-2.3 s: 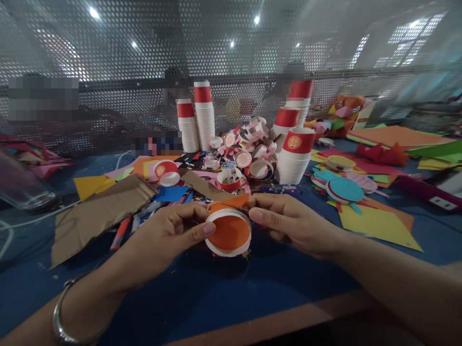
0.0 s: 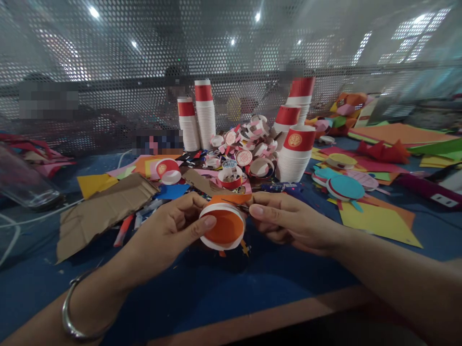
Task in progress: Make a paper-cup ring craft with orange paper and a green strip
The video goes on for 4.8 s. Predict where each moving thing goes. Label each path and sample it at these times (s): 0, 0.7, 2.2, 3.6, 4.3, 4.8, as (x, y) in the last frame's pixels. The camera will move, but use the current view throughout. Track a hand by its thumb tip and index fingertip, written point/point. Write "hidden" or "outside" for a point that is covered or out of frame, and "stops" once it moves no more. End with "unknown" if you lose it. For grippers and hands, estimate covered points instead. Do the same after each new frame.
white paper-cup ring with orange paper base: (222, 226) (224, 233) (218, 226) (218, 238) (219, 239) (215, 221)
orange paper offcut: (232, 199) (231, 201) (232, 205) (229, 238) (227, 258) (215, 259)
dark-handled snips: (248, 206) (248, 208) (247, 208) (243, 214) (243, 211) (247, 209)
left hand: (220, 216)/(215, 219) (225, 222)/(222, 228) (216, 213)/(218, 210) (217, 220)/(224, 214) (221, 222)/(224, 217) (223, 220)/(203, 215)
right hand: (246, 207)/(247, 219) (248, 211)/(245, 220) (248, 210)/(255, 224) (242, 217)/(246, 230) (242, 213)/(248, 228) (247, 204)/(249, 217)

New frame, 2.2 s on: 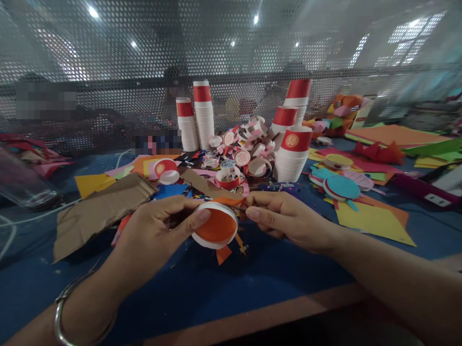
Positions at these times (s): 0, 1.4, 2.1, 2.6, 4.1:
white paper-cup ring with orange paper base: (215, 225) (216, 236) (217, 238) (212, 220) (220, 236)
orange paper offcut: (230, 204) (227, 237) (226, 256) (217, 256) (217, 256)
dark-handled snips: (244, 207) (240, 213) (240, 210) (244, 208) (234, 213)
left hand: (214, 212)/(215, 209) (214, 219)/(222, 213) (219, 221)/(221, 217) (220, 219)/(201, 214) (226, 222)/(233, 232)
right hand: (244, 209)/(252, 223) (238, 216)/(243, 229) (239, 212)/(245, 227) (244, 203)/(247, 217) (237, 220)/(237, 225)

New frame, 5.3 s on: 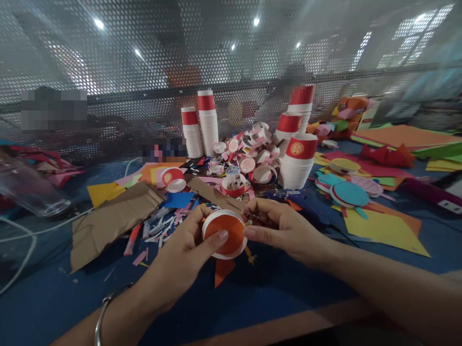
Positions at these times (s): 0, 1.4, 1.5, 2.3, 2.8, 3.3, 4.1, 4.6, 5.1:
white paper-cup ring with orange paper base: (224, 235) (188, 228) (192, 241) (192, 269) (196, 255) stops
orange paper offcut: (224, 264) (224, 264) (224, 264) (224, 264) (225, 230) (225, 229) (220, 231) (216, 192) (199, 195)
dark-handled snips: (247, 217) (241, 197) (242, 197) (290, 247) (288, 249) (288, 252) (287, 254) stops
left hand: (230, 226)/(226, 222) (190, 188)/(213, 203) (199, 201)/(217, 214) (212, 240)/(221, 249) (207, 223)/(212, 205) (196, 236)/(197, 234) (205, 222)/(192, 230) (208, 204)/(198, 204) (175, 202)/(176, 195)
right hand: (239, 234)/(241, 222) (235, 200)/(237, 207) (237, 202)/(238, 207) (285, 252)/(280, 243) stops

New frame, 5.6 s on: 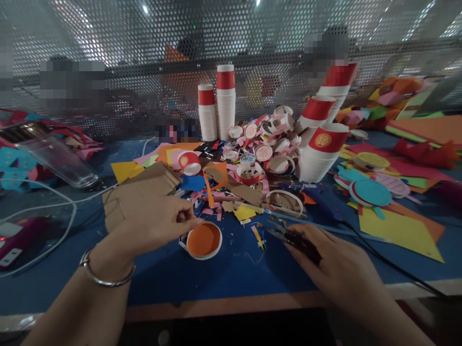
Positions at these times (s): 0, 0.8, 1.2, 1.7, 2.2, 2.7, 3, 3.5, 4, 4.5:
white paper-cup ring with orange paper base: (204, 240) (229, 252) stops
orange paper offcut: (214, 180) (216, 186) (236, 197) (221, 177) (178, 187) (166, 188) stops
dark-handled snips: (296, 240) (295, 241) (296, 241) (296, 240) (296, 240) (297, 241) (296, 240) (295, 240) (300, 240) (310, 234)
long translucent glue stick: (321, 226) (321, 226) (321, 226) (321, 226) (321, 226) (321, 226) (321, 226) (321, 226) (292, 216) (275, 218)
left hand: (202, 219)/(186, 229) (211, 194)/(209, 190) (229, 204)/(224, 176) (219, 186)/(210, 190) (187, 188)/(188, 184) (211, 199)/(216, 203) (214, 209)/(220, 214) (238, 206)/(237, 207) (225, 202)/(228, 202) (212, 201)/(216, 200)
right hand: (293, 240)/(289, 232) (293, 241)/(288, 233) (292, 242)/(288, 234) (293, 241)/(288, 234) (291, 240)/(286, 233) (291, 240)/(287, 233) (292, 241)/(288, 234) (293, 240)/(289, 234) (294, 240)/(290, 231) (305, 235)/(301, 226)

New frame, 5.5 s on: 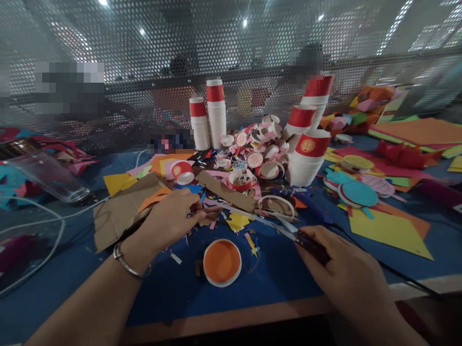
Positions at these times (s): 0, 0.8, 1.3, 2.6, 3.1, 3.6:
dark-handled snips: (303, 240) (303, 241) (302, 242) (292, 241) stops
long translucent glue stick: (267, 220) (261, 220) (263, 224) (302, 215) (354, 198) hidden
left hand: (205, 210)/(198, 214) (199, 204)/(193, 212) (216, 212)/(214, 212) (226, 212)/(229, 212) (236, 221)/(237, 223) (234, 212)/(240, 192)
right hand: (303, 241)/(299, 235) (301, 243)/(298, 237) (302, 243)/(298, 236) (314, 238)/(316, 215) (311, 251)/(300, 233) unknown

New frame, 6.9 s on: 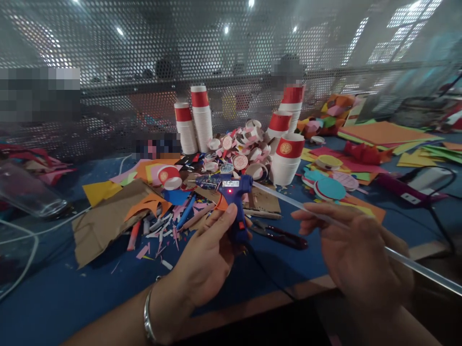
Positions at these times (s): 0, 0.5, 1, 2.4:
long translucent glue stick: (354, 234) (359, 225) (368, 212) (303, 187)
blue hot glue gun: (235, 195) (235, 194) (241, 196) (228, 202)
left hand: (243, 204)/(240, 205) (238, 203)/(234, 211) (248, 211)/(239, 218) (237, 209)/(236, 219)
right hand: (358, 214)/(319, 207) (364, 208)/(329, 208) (348, 196)/(336, 197) (279, 180)/(278, 199)

